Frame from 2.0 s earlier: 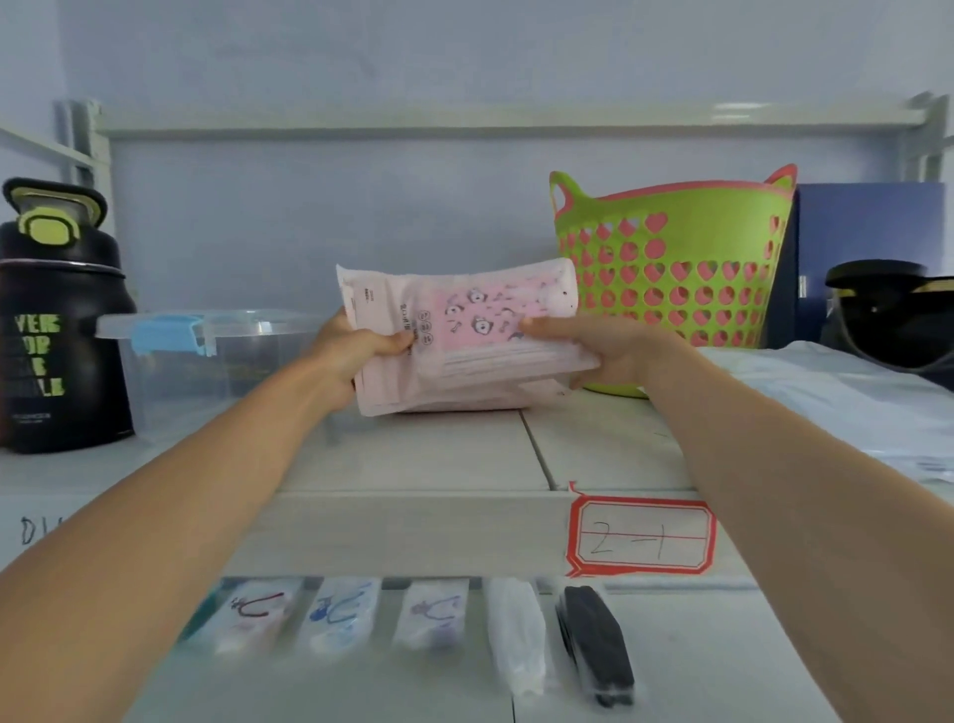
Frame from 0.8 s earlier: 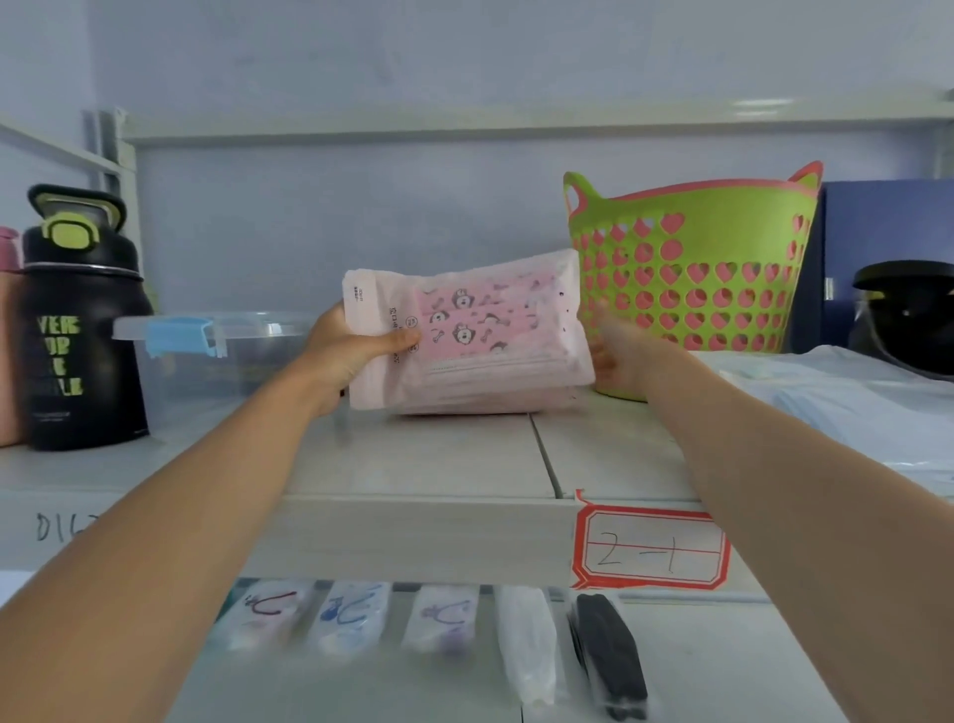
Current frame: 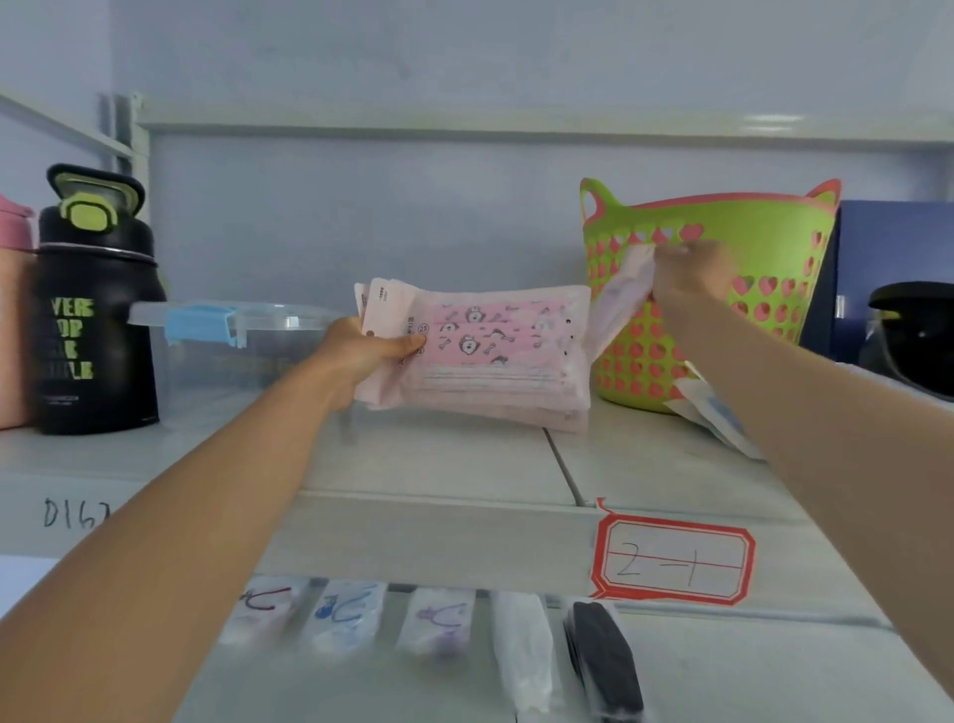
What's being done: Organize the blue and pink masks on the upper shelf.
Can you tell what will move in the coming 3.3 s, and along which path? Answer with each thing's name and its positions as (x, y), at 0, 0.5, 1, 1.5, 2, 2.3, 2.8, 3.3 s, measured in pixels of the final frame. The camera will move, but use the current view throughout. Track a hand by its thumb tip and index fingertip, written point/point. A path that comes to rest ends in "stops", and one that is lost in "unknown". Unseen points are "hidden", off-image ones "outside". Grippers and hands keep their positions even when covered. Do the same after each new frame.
stack of pink mask packets: (475, 352) (475, 365) (443, 376) (419, 373) (464, 373) (471, 360) (484, 383) (483, 371)
single pink mask packet: (616, 307) (604, 319) (537, 388) (508, 382) (500, 367) (497, 354) (491, 360) (493, 349)
left hand: (427, 340)/(410, 331) (434, 353)/(414, 343) (456, 353)/(445, 343) (420, 377)/(402, 355) (408, 376)/(397, 353) (402, 363)/(402, 338) (434, 354)/(434, 348) (455, 344)/(451, 326)
right hand: (673, 255)/(661, 261) (514, 217)/(512, 216) (448, 322)/(466, 304) (523, 346)/(567, 324) (553, 357)/(576, 358) (544, 331)/(552, 358) (542, 344)/(533, 371) (537, 355)/(514, 351)

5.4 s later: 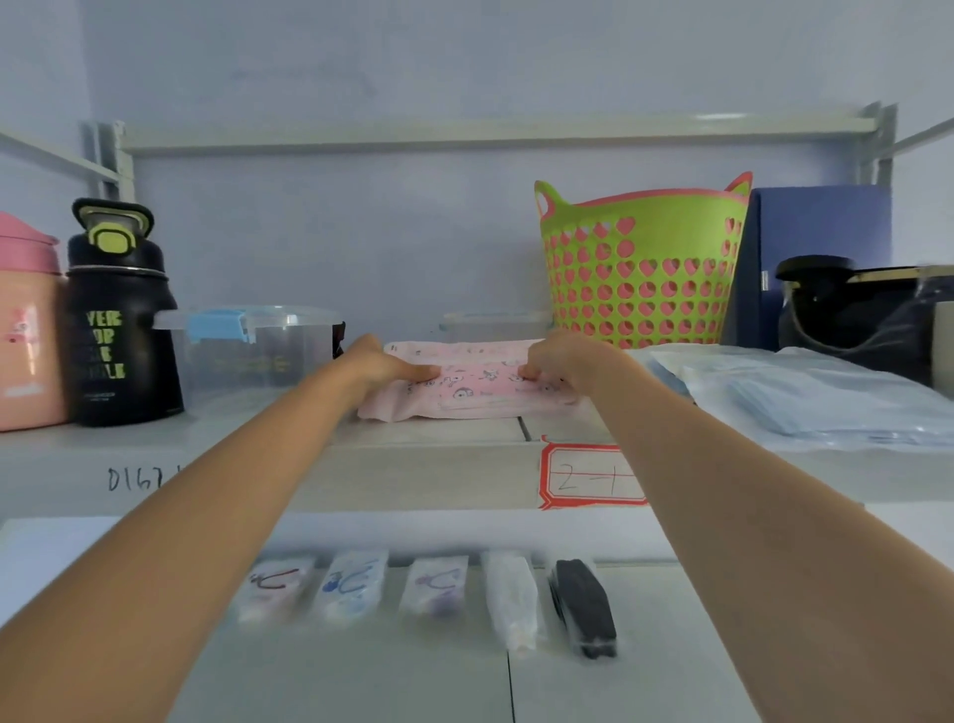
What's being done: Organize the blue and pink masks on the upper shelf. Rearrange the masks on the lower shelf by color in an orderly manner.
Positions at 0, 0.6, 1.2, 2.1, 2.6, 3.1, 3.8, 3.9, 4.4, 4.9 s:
left hand: (441, 364)/(388, 349) (431, 387)/(422, 390) (394, 358)/(405, 365) (371, 682)/(367, 664) (254, 671)/(250, 657) (121, 625)/(112, 630) (138, 570)/(133, 596) (153, 568)/(150, 592) (186, 569)/(182, 591) (170, 565)/(166, 575)
right hand: (535, 367)/(547, 368) (531, 387)/(547, 403) (556, 363)/(550, 398) (473, 716)/(487, 663) (336, 670)/(360, 639) (222, 619)/(241, 640) (194, 565)/(217, 575) (188, 567)/(214, 577) (192, 588)/(193, 592) (149, 564)/(190, 578)

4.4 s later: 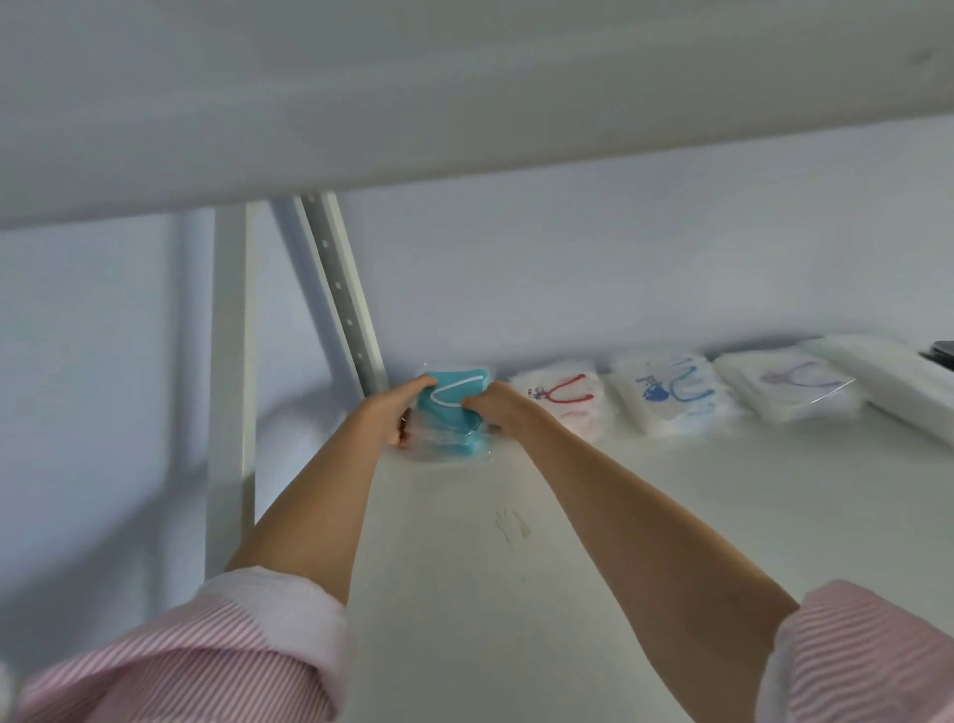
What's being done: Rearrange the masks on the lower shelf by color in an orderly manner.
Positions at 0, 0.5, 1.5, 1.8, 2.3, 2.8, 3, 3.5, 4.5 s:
bundle of teal masks: (450, 410) (442, 402) (527, 433) (681, 409) outside outside outside outside outside
left hand: (448, 387)/(431, 412) (443, 384)/(433, 395) (550, 429)/(518, 405) (746, 393)/(713, 383) outside outside outside outside outside
right hand: (468, 408)/(466, 412) (431, 384)/(454, 397) (543, 462)/(562, 416) (768, 411)/(741, 400) outside outside outside outside outside

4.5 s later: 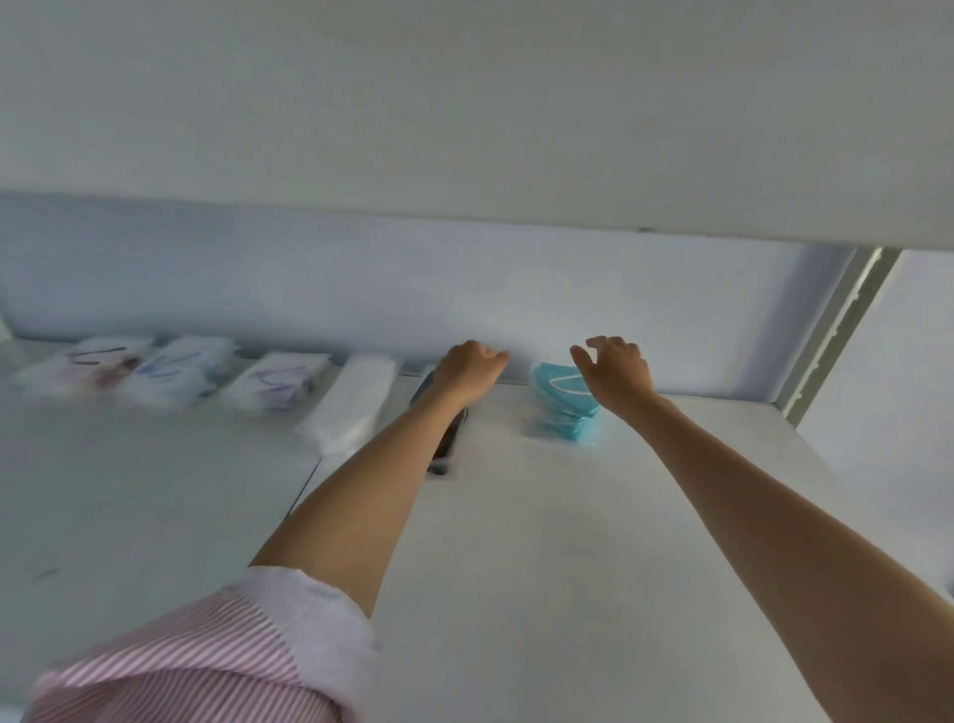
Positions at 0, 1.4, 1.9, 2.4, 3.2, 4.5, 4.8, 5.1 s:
bundle of white masks with red loops: (86, 367) (86, 367) (86, 367) (89, 361) (54, 334) (32, 330) (186, 362) (312, 368)
left hand: (500, 352)/(486, 380) outside (45, 344)/(48, 366) (78, 350)/(72, 360) (33, 327)/(68, 334) (16, 293)/(42, 314) (169, 309)/(194, 343) (289, 310)/(302, 353)
right hand: (576, 345)/(590, 341) (54, 340)/(72, 364) (74, 351)/(96, 360) (96, 370)/(117, 369) (58, 324)/(118, 321) (22, 375)/(88, 353) (185, 398)/(251, 376) (297, 397)/(350, 376)

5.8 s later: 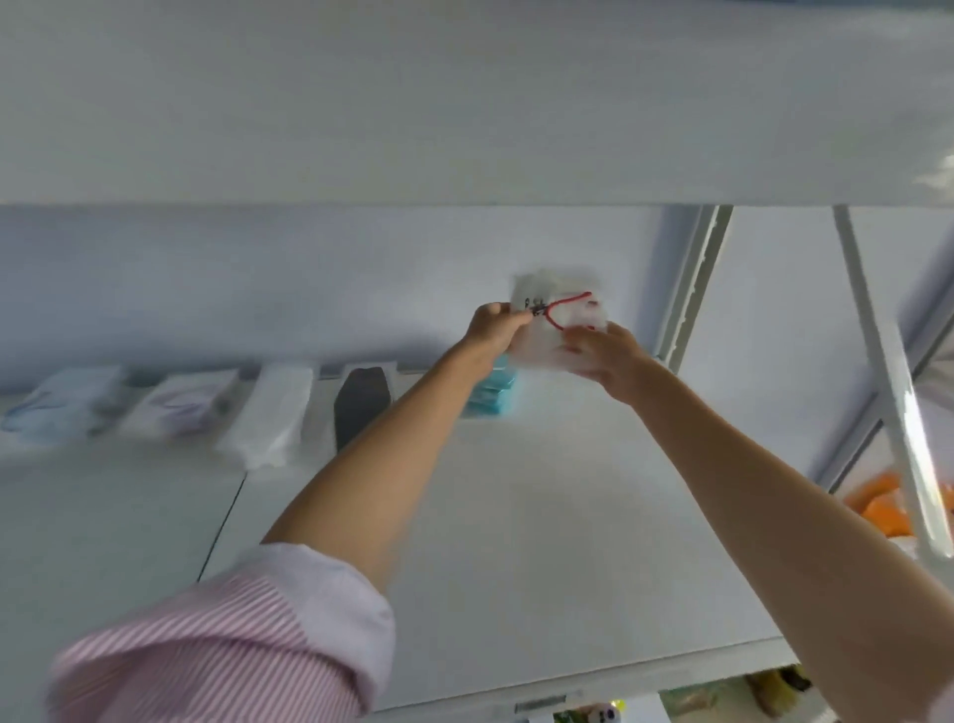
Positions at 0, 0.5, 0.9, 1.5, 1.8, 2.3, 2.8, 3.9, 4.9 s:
bundle of teal masks: (492, 388) (492, 388) (492, 388) (492, 388) (482, 379) (479, 376) (458, 377) stops
bundle of white masks with red loops: (558, 316) (582, 376) (563, 381) (569, 376) (569, 376) (569, 376) (569, 376) (553, 382) (543, 381)
left hand: (533, 323)/(533, 326) (455, 334)/(462, 343) (435, 365)/(437, 371) (449, 356)/(447, 375) (450, 352)/(451, 373) (451, 356)/(459, 375) (419, 331)/(413, 357) (551, 343)/(527, 362) (345, 413)/(341, 425)
right hand: (562, 338)/(567, 330) (578, 387)/(588, 388) (567, 385)/(582, 387) (520, 350)/(521, 357) (512, 359)/(509, 362) (505, 371)/(504, 373) (516, 342)/(507, 348) (580, 364)/(579, 374) (384, 402)/(391, 419)

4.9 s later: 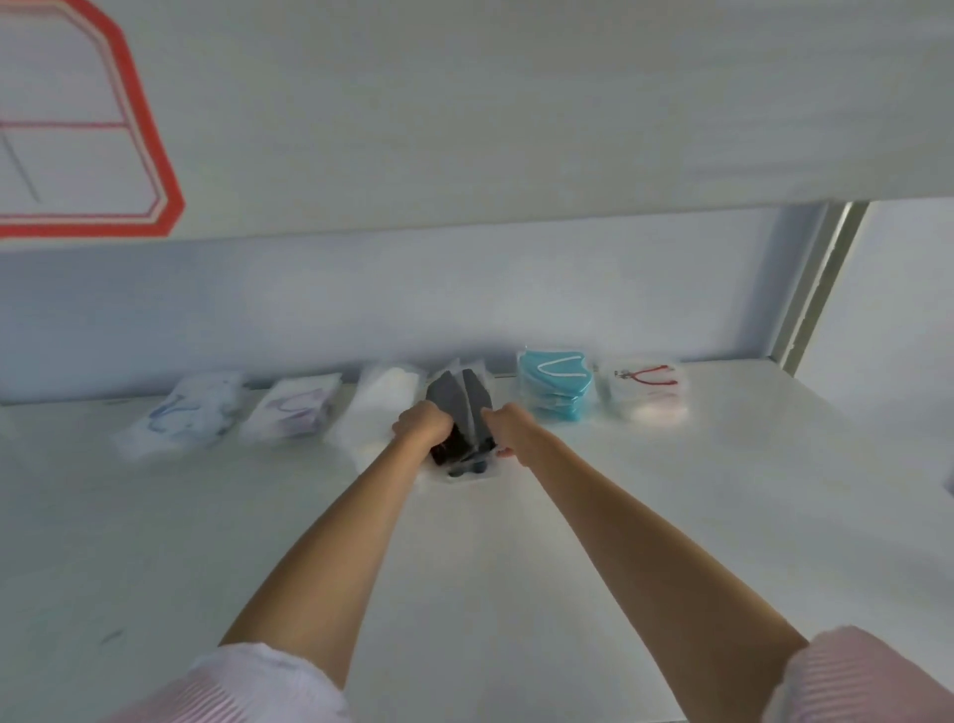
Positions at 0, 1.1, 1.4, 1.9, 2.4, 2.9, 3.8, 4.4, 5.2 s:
bundle of black masks: (462, 419) (459, 374) (453, 373) (476, 395) (666, 325) (746, 381) (749, 397) stops
left hand: (446, 419)/(441, 431) (469, 414)/(454, 390) (467, 360)/(449, 343) (478, 367)/(465, 369) (666, 267)/(636, 303) (728, 382)/(719, 393) (725, 402)/(715, 404) (711, 383)/(712, 391) (377, 393)/(379, 401)
right hand: (485, 409)/(490, 426) (472, 426)/(481, 405) (483, 428)/(489, 404) (469, 444)/(493, 409) (656, 368)/(669, 343) (745, 398)/(742, 398) (741, 415)/(741, 411) (745, 369)/(765, 342) (460, 403)/(469, 388)

